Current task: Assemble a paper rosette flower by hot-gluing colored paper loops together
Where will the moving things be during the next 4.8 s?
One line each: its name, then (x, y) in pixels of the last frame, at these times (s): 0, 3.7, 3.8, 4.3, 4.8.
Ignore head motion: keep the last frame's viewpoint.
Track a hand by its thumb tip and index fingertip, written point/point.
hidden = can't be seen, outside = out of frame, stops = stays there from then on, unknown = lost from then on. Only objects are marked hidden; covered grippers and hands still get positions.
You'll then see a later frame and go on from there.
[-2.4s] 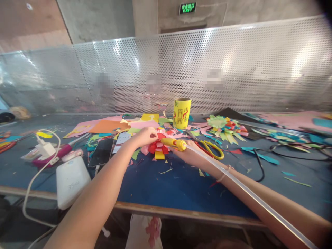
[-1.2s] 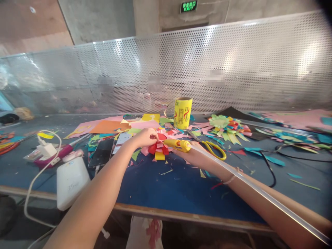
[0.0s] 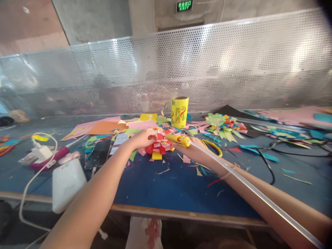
right hand: (174, 144)/(172, 143) (169, 144)/(166, 145) (170, 145)/(166, 144) (176, 142)/(174, 141) (179, 140)/(174, 136)

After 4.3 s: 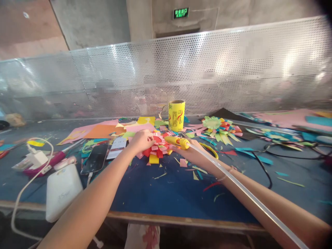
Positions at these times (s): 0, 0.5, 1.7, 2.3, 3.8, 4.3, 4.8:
yellow hot glue gun: (177, 142) (180, 141) (177, 144) (173, 146) (178, 142) (181, 139) (184, 138)
left hand: (153, 140)/(151, 142) (155, 143)/(152, 145) (160, 141)/(158, 144) (159, 141)/(157, 144) (155, 142)/(156, 146) (155, 143)/(158, 143) (150, 135)/(149, 134)
right hand: (173, 145)/(171, 145) (175, 144)/(171, 140) (174, 148)/(169, 145) (171, 149)/(167, 149) (175, 144)/(173, 146) (180, 143)/(178, 145) (181, 141)/(176, 136)

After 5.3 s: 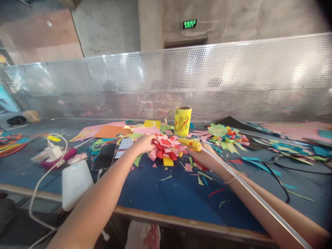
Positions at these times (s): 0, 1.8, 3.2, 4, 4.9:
yellow hot glue gun: (190, 144) hidden (184, 155) (195, 147) (193, 149)
red, pink and yellow paper rosette: (166, 148) (166, 154) (165, 156) (168, 156) (166, 154)
left hand: (154, 146)/(157, 144) (166, 144)/(161, 148) (167, 148)/(163, 152) (162, 151)/(167, 156) (161, 147)/(160, 150)

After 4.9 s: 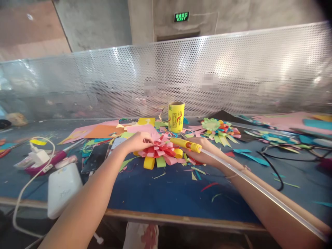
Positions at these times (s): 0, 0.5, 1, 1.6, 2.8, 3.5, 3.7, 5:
yellow hot glue gun: (186, 145) (182, 151) (180, 150) (180, 151) (188, 144) (188, 143) (188, 143) (199, 130)
red, pink and yellow paper rosette: (160, 151) (161, 153) (161, 153) (161, 153) (166, 153) (164, 151) (163, 152) hidden
left hand: (154, 145)/(153, 147) (156, 146)/(158, 149) (157, 145)/(159, 148) (155, 146)/(160, 148) (160, 150)/(164, 152) (149, 151)/(159, 145) (148, 153)/(156, 147) unknown
right hand: (183, 147)/(185, 151) (182, 153)/(187, 157) (177, 154)/(180, 161) (180, 153)/(183, 158) (189, 146)/(193, 151) (187, 146)/(192, 150) (188, 146)/(192, 149) (193, 133)/(193, 135)

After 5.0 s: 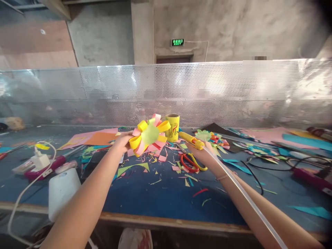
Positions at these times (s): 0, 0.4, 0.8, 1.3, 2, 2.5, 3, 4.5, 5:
yellow hot glue gun: (191, 140) (192, 139) (194, 139) (190, 141) (184, 155) (179, 156) (176, 156) (188, 143) (189, 143)
red, pink and yellow paper rosette: hidden (144, 131) (162, 152) (162, 156) (163, 157) (162, 157) (162, 157) (165, 156) (166, 156)
right hand: (187, 142)/(187, 144) (187, 142)/(189, 145) (189, 141)/(191, 145) (186, 144)/(184, 142) (182, 158)/(189, 162) (178, 159)/(182, 163) (175, 162)/(176, 164) (182, 147)/(178, 145) (183, 147)/(180, 146)

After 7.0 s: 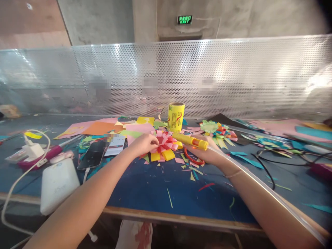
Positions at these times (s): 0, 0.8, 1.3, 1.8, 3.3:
yellow hot glue gun: (190, 141) (175, 153) (173, 152) (175, 151) hidden
right hand: (185, 145)/(186, 146) (177, 155)/(179, 158) (174, 154)/(176, 158) (176, 153)/(176, 157) unknown

